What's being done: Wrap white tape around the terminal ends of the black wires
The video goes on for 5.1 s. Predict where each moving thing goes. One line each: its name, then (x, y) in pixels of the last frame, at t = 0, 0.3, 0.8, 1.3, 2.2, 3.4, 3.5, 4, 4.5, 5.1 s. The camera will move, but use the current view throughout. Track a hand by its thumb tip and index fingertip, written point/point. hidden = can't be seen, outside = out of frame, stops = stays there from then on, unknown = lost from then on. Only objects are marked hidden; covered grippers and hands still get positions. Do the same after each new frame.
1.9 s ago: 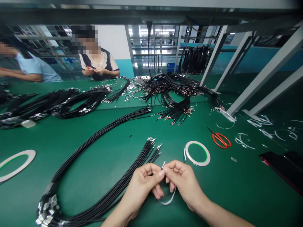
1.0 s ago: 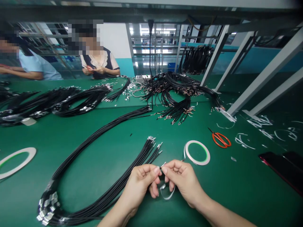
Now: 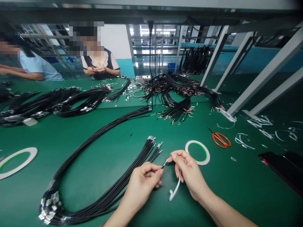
black wire with metal terminal: (162, 167) (162, 167) (162, 168) (176, 211) (169, 200) stops
black wire with metal terminal: hidden hidden hidden hidden hidden (155, 160) (155, 157) (161, 163) (162, 167) (158, 162)
white tape strip: (178, 187) (176, 190) (176, 189) (192, 198) (170, 193) (174, 188) (176, 188) (173, 187) (176, 191) (176, 190)
left hand: (165, 170)/(164, 171) (162, 171)/(163, 172) (165, 169)/(163, 171) (181, 212)/(182, 200) (160, 166)/(162, 168) (152, 162)/(154, 162) (152, 161)/(155, 162) (158, 168)/(160, 167) (161, 169)/(163, 173) (161, 164)/(162, 160)
right hand: (174, 153)/(172, 157) (170, 158)/(170, 159) (166, 165)/(171, 155) (179, 152)/(175, 149) (164, 170)/(162, 155) (169, 159)/(168, 159) (172, 156)/(172, 156) (171, 158)/(167, 156) (163, 166)/(163, 166) (171, 161)/(170, 160)

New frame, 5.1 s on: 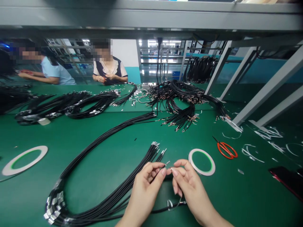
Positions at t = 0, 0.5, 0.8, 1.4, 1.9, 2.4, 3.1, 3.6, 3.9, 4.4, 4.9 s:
black wire with metal terminal: (162, 168) (161, 170) (160, 170) (164, 167) (163, 165) (161, 166) (168, 171) (169, 171) (170, 170) (168, 170) (167, 170)
white tape strip: (180, 199) (178, 201) (170, 203) (179, 198) (177, 207) (176, 209) (184, 198) (184, 199) (184, 200) (181, 199) (177, 200)
left hand: (165, 170)/(166, 166) (167, 172)/(168, 175) (166, 172)/(167, 175) (164, 172)/(167, 168) (164, 171)/(167, 164) (164, 168)/(165, 165) (166, 180)/(168, 172) (166, 181)/(173, 176) (165, 182)/(174, 172) (165, 177)/(171, 170) (169, 172)/(169, 169)
right hand: (175, 168)/(174, 167) (173, 171)/(171, 171) (170, 173)/(166, 171) (177, 170)/(175, 171) (176, 185)/(172, 179) (174, 182)/(169, 179) (173, 172)/(172, 179) (173, 171)/(172, 179) (173, 172)/(173, 179) (171, 172)/(169, 176) (170, 172)/(167, 175)

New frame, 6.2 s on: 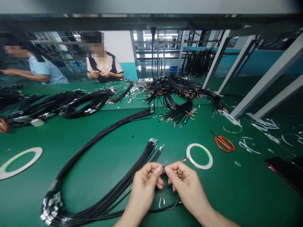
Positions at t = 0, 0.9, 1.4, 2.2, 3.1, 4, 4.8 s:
white tape strip: (177, 201) (174, 208) (174, 208) (177, 204) (171, 204) (170, 203) (168, 203)

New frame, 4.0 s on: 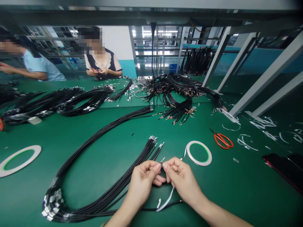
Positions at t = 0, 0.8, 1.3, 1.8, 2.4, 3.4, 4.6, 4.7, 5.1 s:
white tape strip: (170, 198) (169, 198) (169, 197) (170, 196) (174, 198) (169, 187) (186, 180) (185, 183) (175, 188)
left hand: (164, 164)/(161, 169) (163, 164)/(160, 167) (164, 165)/(162, 170) (163, 166)/(161, 175) (164, 168)/(163, 177) (160, 168)/(162, 168) (168, 184)/(168, 188) (156, 169)/(158, 171) (156, 164)/(157, 160)
right hand: (165, 163)/(165, 170) (164, 167)/(162, 172) (164, 164)/(162, 167) (164, 164)/(162, 169) (163, 164)/(164, 171) (170, 158)/(166, 160) (178, 149)/(176, 148) (177, 150)/(176, 151) (169, 159)/(168, 155)

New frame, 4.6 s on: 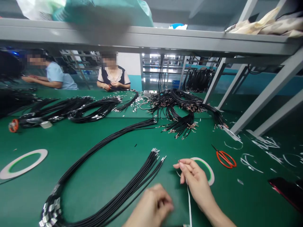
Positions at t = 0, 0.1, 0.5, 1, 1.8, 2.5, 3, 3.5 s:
black wire with metal terminal: hidden (158, 171) (164, 170) (163, 176) (162, 173) (157, 168) (145, 162) (163, 177)
white tape strip: (189, 199) (189, 202) (178, 206) (164, 201) (162, 202) (176, 200) (175, 167) (180, 194)
left hand: (171, 202)/(171, 206) (159, 183)/(160, 186) (159, 177)/(161, 174) (164, 179)/(167, 184) (162, 178)/(164, 186) (157, 174)/(160, 180) (144, 168)/(147, 173) (163, 180)/(163, 183)
right hand: (181, 163)/(180, 162) (180, 165)/(179, 165) (173, 173)/(171, 169) (169, 181)/(163, 172) (167, 183)/(163, 183) (173, 172)/(171, 172) (180, 158)/(178, 159) (171, 174)/(175, 177)

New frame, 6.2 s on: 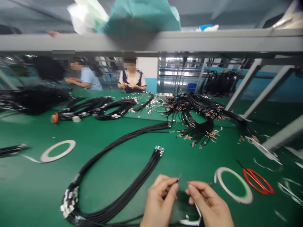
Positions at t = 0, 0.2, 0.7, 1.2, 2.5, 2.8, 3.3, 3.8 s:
black wire with metal terminal: (177, 181) (179, 182) (182, 188) stops
white tape strip: (198, 211) (198, 218) (197, 221) (198, 221) (193, 214) stops
left hand: (178, 187)/(181, 182) (178, 188)/(181, 182) (180, 194)/(182, 188) (180, 197)/(186, 191) (183, 189)/(187, 185) (181, 193)/(184, 182) (180, 195)/(185, 186) (180, 196)/(186, 187)
right hand: (191, 188)/(188, 188) (188, 190)/(185, 190) (186, 190)/(186, 195) stops

